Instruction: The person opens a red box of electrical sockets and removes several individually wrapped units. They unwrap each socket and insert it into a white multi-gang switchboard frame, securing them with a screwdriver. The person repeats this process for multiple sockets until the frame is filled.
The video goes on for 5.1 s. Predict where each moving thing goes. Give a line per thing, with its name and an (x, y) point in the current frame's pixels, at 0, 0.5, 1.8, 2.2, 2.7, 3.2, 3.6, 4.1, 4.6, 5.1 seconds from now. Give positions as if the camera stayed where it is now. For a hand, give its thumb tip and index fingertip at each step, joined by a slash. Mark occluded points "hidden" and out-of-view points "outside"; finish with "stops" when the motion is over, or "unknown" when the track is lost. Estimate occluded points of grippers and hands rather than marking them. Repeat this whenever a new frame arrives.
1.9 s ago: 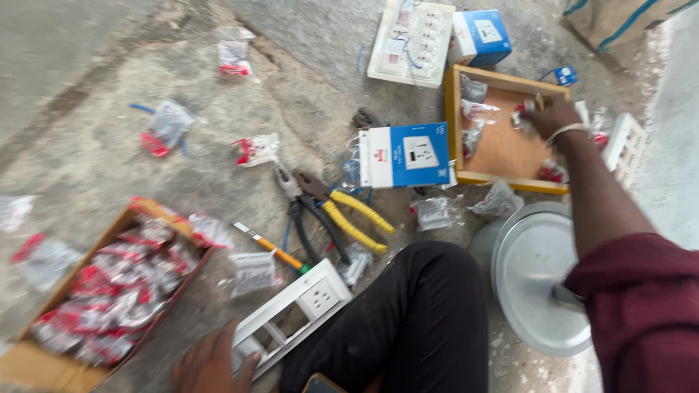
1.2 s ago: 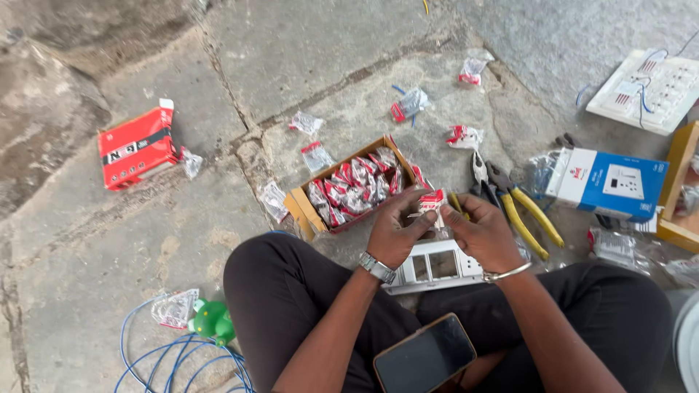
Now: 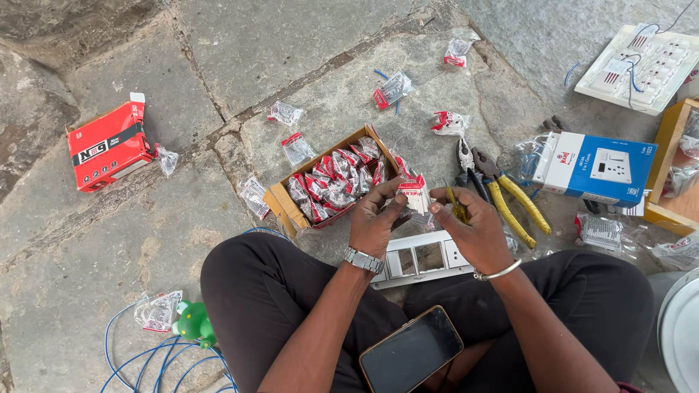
yellow tester screwdriver: (457, 205) (459, 200) (459, 203) (417, 237) (455, 202) (465, 194) (505, 217) (539, 170) (461, 201) (457, 208)
white modular switch: (414, 198) (423, 205) (411, 204) (398, 206) (408, 201) (417, 204) (416, 211) (406, 213) (422, 205) (419, 206)
clear and red plastic wrapper: (414, 195) (423, 203) (417, 202) (406, 203) (417, 200) (428, 200) (461, 205) (501, 147) (467, 138) (467, 138)
left hand: (404, 197)/(404, 182) (413, 206)/(407, 189) (416, 210)/(417, 201) (369, 192)/(377, 191) (370, 189)/(372, 182) (407, 197)/(404, 183) (395, 188)/(411, 186) (400, 202)/(411, 190) (419, 212)/(418, 178) (415, 213)/(418, 183)
right hand: (434, 208)/(434, 198) (438, 207)/(439, 199) (436, 211)/(437, 200) (419, 238)/(414, 231) (430, 204)/(429, 196) (441, 202)/(436, 191) (467, 199)/(468, 181) (508, 172)/(523, 155) (435, 212)/(428, 201) (427, 227)/(423, 203)

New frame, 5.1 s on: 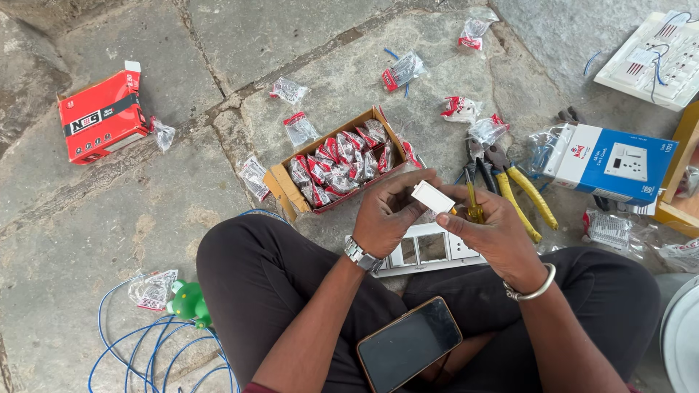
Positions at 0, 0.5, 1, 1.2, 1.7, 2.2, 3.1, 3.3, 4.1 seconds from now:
yellow tester screwdriver: (473, 202) (454, 208) (429, 229) (422, 232) (422, 228) (418, 226) (427, 216) (421, 229) (493, 192)
white modular switch: (433, 198) (434, 219) (416, 247) (409, 246) (408, 245) (409, 248) (410, 249) (412, 250) (419, 257)
left hand: (427, 205)/(433, 174) (426, 223)/(425, 169) (387, 262)/(390, 211) (388, 254)/(394, 216) (384, 271)/(396, 218) (382, 276)/(398, 220) (385, 276)/(398, 222) (386, 278)/(399, 221) (406, 198)/(397, 180)
right hand: (440, 220)/(436, 195) (430, 215)/(432, 202) (415, 244)/(420, 230) (408, 246)/(415, 232) (407, 243)/(413, 227) (405, 240)/(413, 228) (406, 238)/(417, 214) (404, 251)/(418, 216) (473, 200)/(476, 192)

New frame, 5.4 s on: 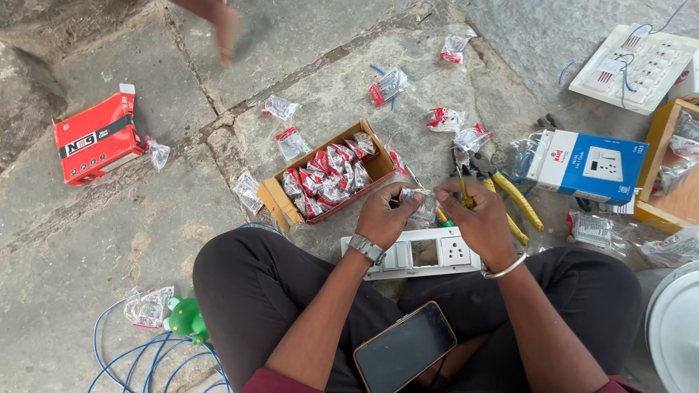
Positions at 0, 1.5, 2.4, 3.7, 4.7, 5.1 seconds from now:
yellow tester screwdriver: (464, 190) (435, 221) (450, 211) (462, 225) (441, 219) (421, 229)
white modular switch: (414, 201) (410, 197) (406, 197) (422, 198) (422, 244) (405, 248)
clear and red plastic wrapper: (418, 201) (411, 194) (409, 197) hidden (350, 217) (350, 217)
left hand: (419, 197)/(419, 196) (403, 202)/(404, 172) (399, 186)/(391, 191) (433, 210)/(429, 184) (416, 262)/(408, 222) (397, 252)/(407, 220)
right hand: (439, 196)/(438, 191) (420, 210)/(415, 206) (430, 202)/(425, 202) (452, 194)/(433, 219) (431, 233)/(431, 224) (413, 242)/(418, 227)

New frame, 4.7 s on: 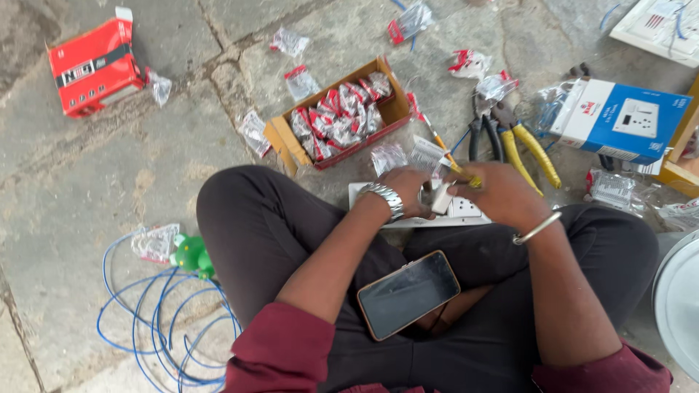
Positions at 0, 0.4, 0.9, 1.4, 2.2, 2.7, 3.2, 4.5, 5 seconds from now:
yellow tester screwdriver: (463, 175) (438, 184) (441, 182) (438, 182) (436, 174) (438, 174) (502, 136) (471, 126) (487, 130)
white modular switch: (440, 199) (422, 203) (416, 204) (414, 204) (419, 206) (422, 207) (427, 215) stops
left hand: (430, 219)/(424, 177) (408, 209)/(421, 175) (397, 231)/(425, 181) (396, 233)/(422, 185) (395, 226)/(419, 176) (401, 221)/(419, 174) (412, 185)/(405, 150) (388, 124)/(373, 114) (383, 112)/(376, 111)
right hand: (450, 188)/(450, 179) (429, 197)/(435, 183) (427, 195)/(435, 181) (422, 195)/(430, 180) (417, 198)/(437, 166) (422, 191)/(433, 170) (483, 144)/(488, 140) (454, 139)/(462, 135) (460, 140)/(468, 126)

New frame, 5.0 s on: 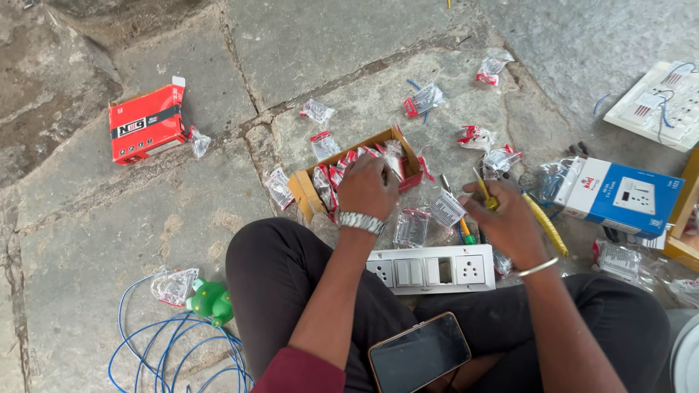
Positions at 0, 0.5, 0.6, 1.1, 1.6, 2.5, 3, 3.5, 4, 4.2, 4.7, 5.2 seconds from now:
yellow tester screwdriver: (486, 194) (497, 203) (491, 207) (461, 230) (477, 208) (499, 225) (494, 206) (513, 197) (520, 187) (511, 199) (528, 191) (570, 192)
white modular switch: (384, 172) (453, 201) (451, 202) (432, 190) (431, 189) (450, 195) (451, 193) (467, 194) (471, 195) (466, 198) (473, 210) (461, 204)
clear and red plastic wrapper: (386, 172) (459, 202) (458, 204) (435, 189) (430, 188) (456, 197) (455, 193) (475, 193) (481, 193) (474, 196) (483, 204) (526, 189)
left hand: (394, 175)/(388, 174) (455, 203)/(447, 180) (456, 204)/(451, 182) (411, 174)/(419, 178) (390, 172)/(399, 173) (402, 173)/(437, 186) (423, 179)/(439, 186) (443, 190)/(448, 193) (454, 208)/(453, 192) (450, 207)/(450, 193) (461, 218)/(465, 214) (462, 216)/(452, 196)
right hand: (462, 202)/(469, 190) (466, 207)/(463, 204) (460, 213)/(460, 203) (450, 220)/(441, 207) (446, 213)/(451, 203) (467, 209)/(476, 204) (470, 203)/(485, 203) (497, 190)/(496, 193) (500, 184)/(496, 186) (497, 189)/(493, 191) (502, 190)/(500, 190) (546, 186)/(554, 173)

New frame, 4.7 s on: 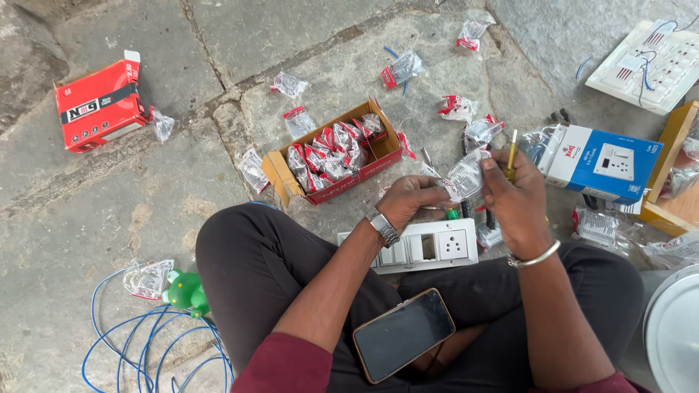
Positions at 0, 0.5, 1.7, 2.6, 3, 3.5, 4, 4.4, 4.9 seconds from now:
white multi-gang switchboard frame: (408, 248) (408, 248) (400, 243) (403, 240) (402, 241) (401, 235) (406, 222) (464, 201) (480, 186)
yellow tester screwdriver: (510, 162) (552, 161) (478, 180) (441, 218) (436, 217) (448, 208) (487, 196) (560, 196) (590, 184)
white modular switch: (400, 252) (400, 252) hidden hidden hidden hidden hidden (458, 202) (474, 186)
white modular switch: (415, 249) (415, 249) hidden hidden hidden hidden (412, 226) (474, 207) (487, 190)
white modular switch: (455, 183) (443, 178) (443, 196) (427, 246) (426, 247) (426, 241) (427, 224) (485, 205) (500, 189)
clear and red plastic wrapper: (465, 177) (509, 160) hidden (487, 185) (487, 185) (487, 185) (487, 185) hidden hidden
left hand: (443, 193)/(448, 189) (444, 190)/(433, 170) (404, 278)/(409, 215) (395, 272)/(420, 215) (396, 273)/(419, 219) (395, 267)/(418, 216) (400, 253)/(419, 198) (396, 178)/(372, 151) (436, 188)/(437, 193)
right hand: (484, 162)/(482, 161) (529, 155)/(536, 141) (453, 193)/(452, 184) (427, 240)/(436, 227) (425, 236)/(437, 224) (428, 230)/(447, 220) (453, 218)/(466, 210) (520, 202)/(521, 200) (549, 186)/(549, 177)

